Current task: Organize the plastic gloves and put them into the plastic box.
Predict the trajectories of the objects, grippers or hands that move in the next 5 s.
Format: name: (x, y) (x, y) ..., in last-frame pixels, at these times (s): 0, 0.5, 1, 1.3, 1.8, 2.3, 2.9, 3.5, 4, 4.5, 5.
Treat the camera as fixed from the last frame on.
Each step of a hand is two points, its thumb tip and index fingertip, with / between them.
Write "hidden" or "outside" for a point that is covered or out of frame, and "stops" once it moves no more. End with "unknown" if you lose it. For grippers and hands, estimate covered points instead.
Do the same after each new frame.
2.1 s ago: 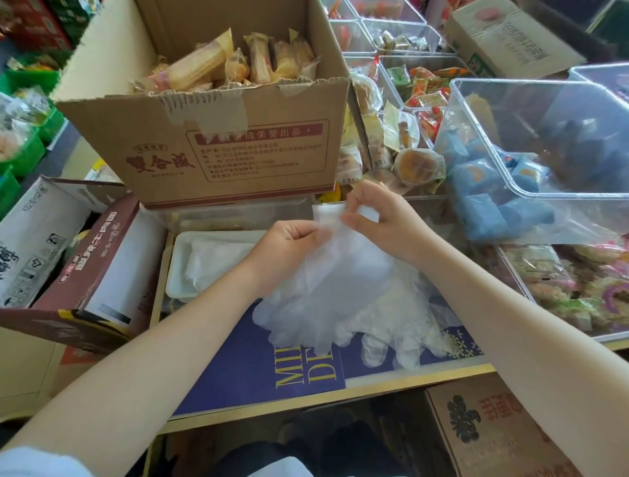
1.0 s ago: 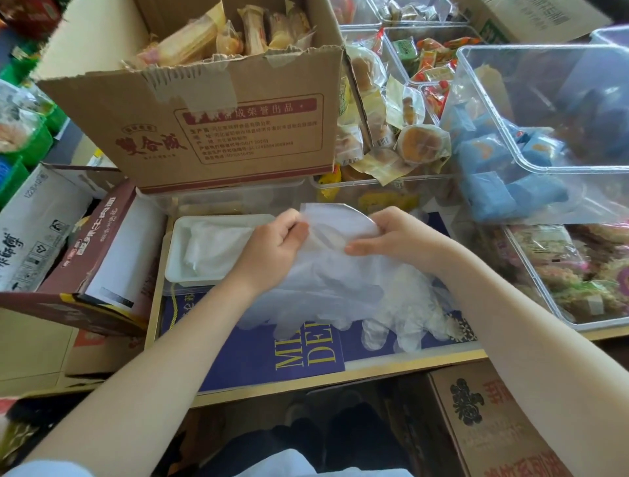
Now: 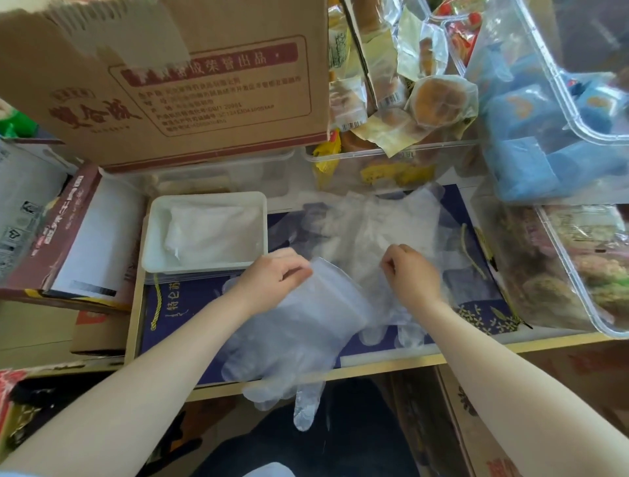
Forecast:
bunch of clear plastic gloves: (295, 329) (307, 321) (276, 314) (274, 265) (323, 257) (314, 263) (290, 282) (323, 300) (320, 294) (322, 222) (328, 284)
single clear plastic glove: hidden (361, 237) (360, 257) (392, 233) hidden hidden hidden hidden hidden hidden hidden
left hand: (308, 270)/(310, 279) (327, 256)/(327, 264) (305, 248)/(300, 256) (255, 201)/(265, 217) (313, 197)/(328, 207) (313, 215)/(325, 216) (292, 238)/(300, 243) (275, 289)/(269, 299) (284, 261)/(274, 264) (253, 211)/(248, 221) (281, 260)/(275, 269)
right hand: (388, 259)/(390, 264) (353, 248)/(364, 228) (330, 220)/(347, 224) (416, 163)/(429, 186) (317, 212)/(326, 224) (328, 228)/(301, 214) (318, 227)/(356, 230) (376, 272)/(379, 264) (363, 264)/(392, 234) (381, 251)/(358, 220) (349, 278)/(353, 275)

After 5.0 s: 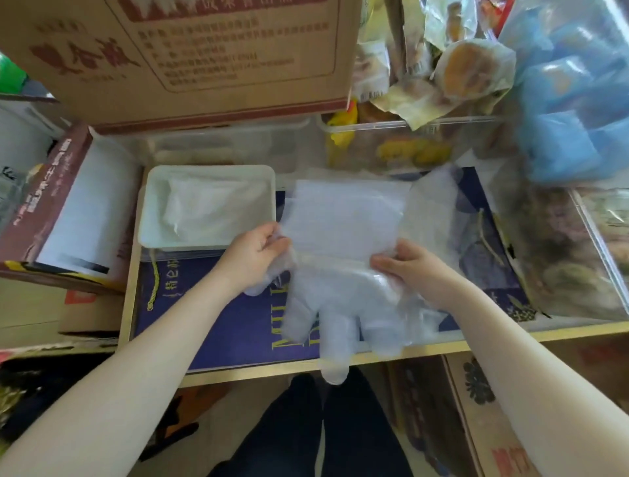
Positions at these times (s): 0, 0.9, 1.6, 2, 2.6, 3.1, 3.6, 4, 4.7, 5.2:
bunch of clear plastic gloves: (342, 266) (356, 262) (330, 234) (321, 218) (300, 261) (222, 226) (219, 215) (214, 212) (214, 207) (221, 209)
left hand: (292, 238)/(284, 249) (272, 215)/(303, 223) (300, 215)/(316, 213) (298, 220)/(305, 213) (295, 217)/(284, 188) (170, 179)/(171, 201) (193, 195)/(170, 174) (217, 229)/(206, 209) (181, 236)/(172, 211) (162, 220)/(178, 198)
right hand: (366, 260)/(369, 257) (397, 220)/(397, 235) (364, 231)/(356, 213) (337, 228)/(330, 218) (296, 233)/(323, 233) (256, 205)/(258, 209) (249, 199)/(246, 181) (242, 208)/(232, 184) (238, 222)/(250, 221) (261, 202)/(242, 177)

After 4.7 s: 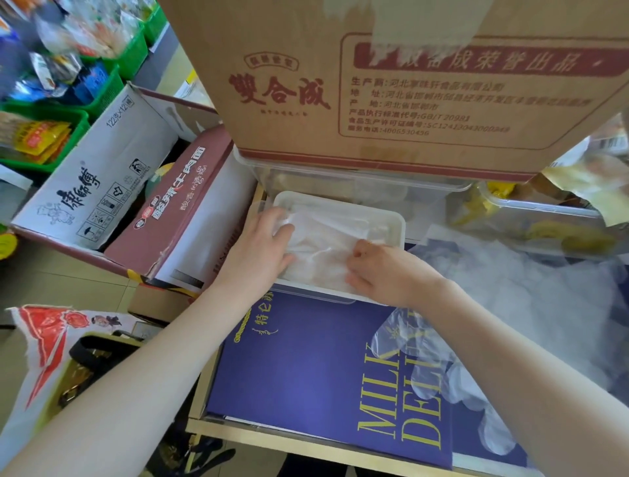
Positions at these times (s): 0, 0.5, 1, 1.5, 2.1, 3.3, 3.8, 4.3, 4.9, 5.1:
bunch of clear plastic gloves: (322, 246) (329, 249) (336, 250) (337, 253) (346, 247) (311, 247) (311, 248) (374, 280) (420, 335) (419, 352)
left hand: (281, 268)/(279, 240) (269, 248)/(289, 228) (288, 263)/(293, 257) (313, 257)/(305, 237) (317, 268)/(305, 242) (329, 291)/(310, 283) (328, 264)/(312, 255) (361, 266)/(373, 215) (367, 301)/(366, 281) (335, 307)/(334, 308)
right hand: (347, 271)/(354, 268) (373, 251)/(357, 219) (357, 289)/(371, 254) (363, 261)/(365, 256) (327, 296)/(326, 284) (333, 247)/(338, 230) (340, 235)/(340, 234) (382, 235)/(345, 226) (413, 276)/(384, 280) (414, 299)/(393, 303)

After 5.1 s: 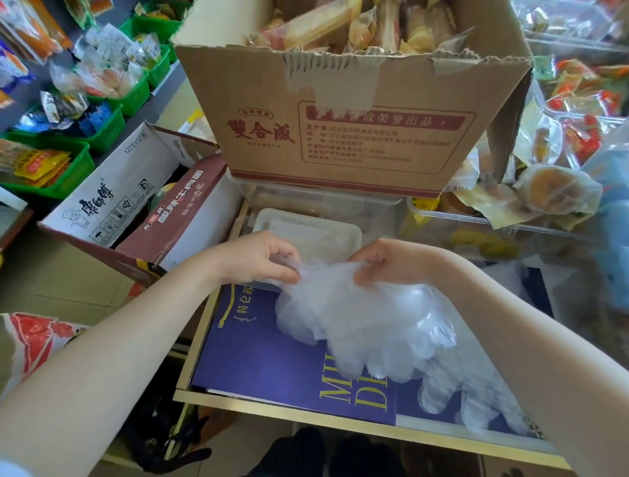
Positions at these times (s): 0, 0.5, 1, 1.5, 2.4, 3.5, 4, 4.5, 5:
bunch of clear plastic gloves: (359, 315) (328, 283) (324, 286) (340, 291) (304, 257) (310, 251) (315, 250) (299, 248) (299, 248)
left hand: (298, 282)/(297, 281) (311, 247)/(310, 242) (300, 247)/(297, 232) (326, 253)/(325, 229) (272, 256)/(276, 231) (282, 264)/(291, 248) (287, 256)/(297, 236) (383, 276)/(379, 277) (461, 295)/(447, 245)
right hand: (357, 278)/(341, 281) (340, 261)/(331, 258) (325, 242)/(322, 253) (320, 243)/(322, 257) (321, 229)/(324, 238) (316, 269)/(327, 265) (333, 288)/(346, 293) (453, 317)/(467, 304) (494, 319)/(491, 324)

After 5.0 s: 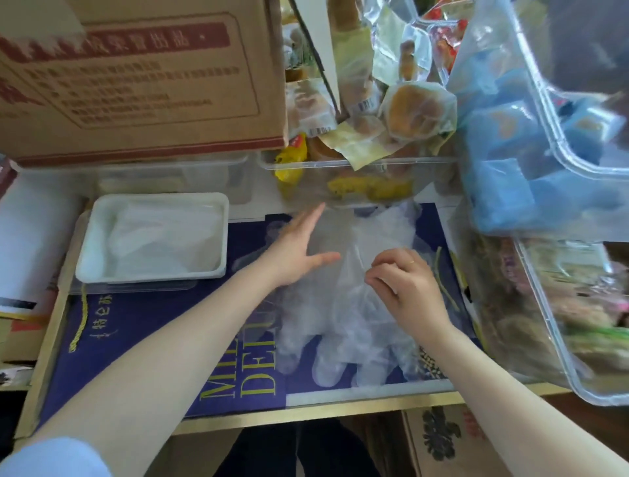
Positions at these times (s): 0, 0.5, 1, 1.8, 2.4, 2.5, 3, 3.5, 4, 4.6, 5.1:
bunch of clear plastic gloves: hidden hidden (317, 273) (311, 307) (335, 268) (335, 264) (343, 230) (360, 268) (349, 302) (332, 296) (311, 297)
left hand: (340, 252)/(322, 199) (319, 237)/(310, 241) (304, 252)/(301, 245) (323, 270)/(328, 277) (324, 246)/(324, 253) (297, 228)/(304, 237) (268, 136)/(295, 137) (368, 208)/(373, 174) (361, 251)/(363, 213) (311, 252)/(319, 243) (312, 236)/(315, 232)
right hand: (369, 271)/(372, 277) (381, 264)/(378, 240) (345, 248)/(347, 252) (381, 237)/(381, 239) (391, 222)/(389, 207) (400, 217)/(408, 225) (399, 164)/(402, 189) (371, 143)/(356, 174) (330, 218)/(350, 206) (348, 221)/(366, 235) (326, 243)/(334, 241)

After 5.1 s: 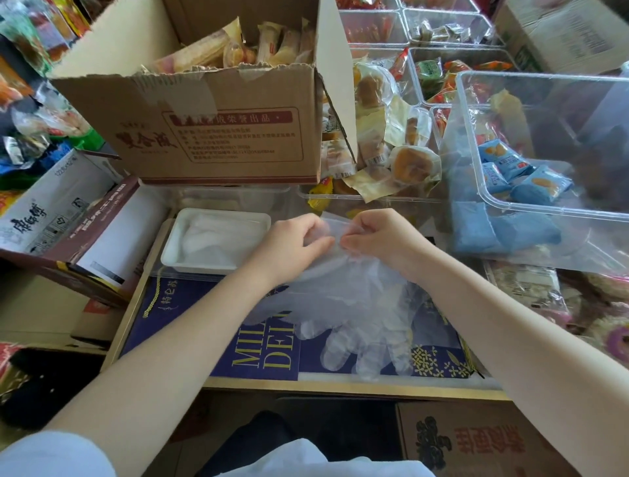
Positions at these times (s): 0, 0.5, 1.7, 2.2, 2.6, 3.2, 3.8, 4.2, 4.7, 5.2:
bunch of clear plastic gloves: (324, 275) (285, 303) (320, 302) (286, 287) (339, 283) (344, 297) (337, 294) (315, 296) (302, 318) (314, 321)
single clear plastic glove: hidden hidden (382, 268) (379, 272) (374, 298) hidden hidden hidden hidden hidden
left hand: (329, 234)/(331, 232) (272, 242)/(264, 259) (341, 250)/(352, 260) (277, 225)/(284, 232) (327, 213)/(340, 214) (345, 234)/(358, 251) (323, 279)/(329, 271) (295, 243)/(303, 256) (301, 273)/(292, 283) (323, 272)/(322, 276)
right hand: (338, 241)/(343, 241) (367, 294)/(371, 289) (380, 226)/(391, 199) (374, 227)/(361, 226) (329, 254)/(334, 250) (343, 256)/(378, 253) (339, 254)/(361, 254) (341, 296)/(355, 299) (383, 280)/(394, 261) (387, 258)/(388, 258)

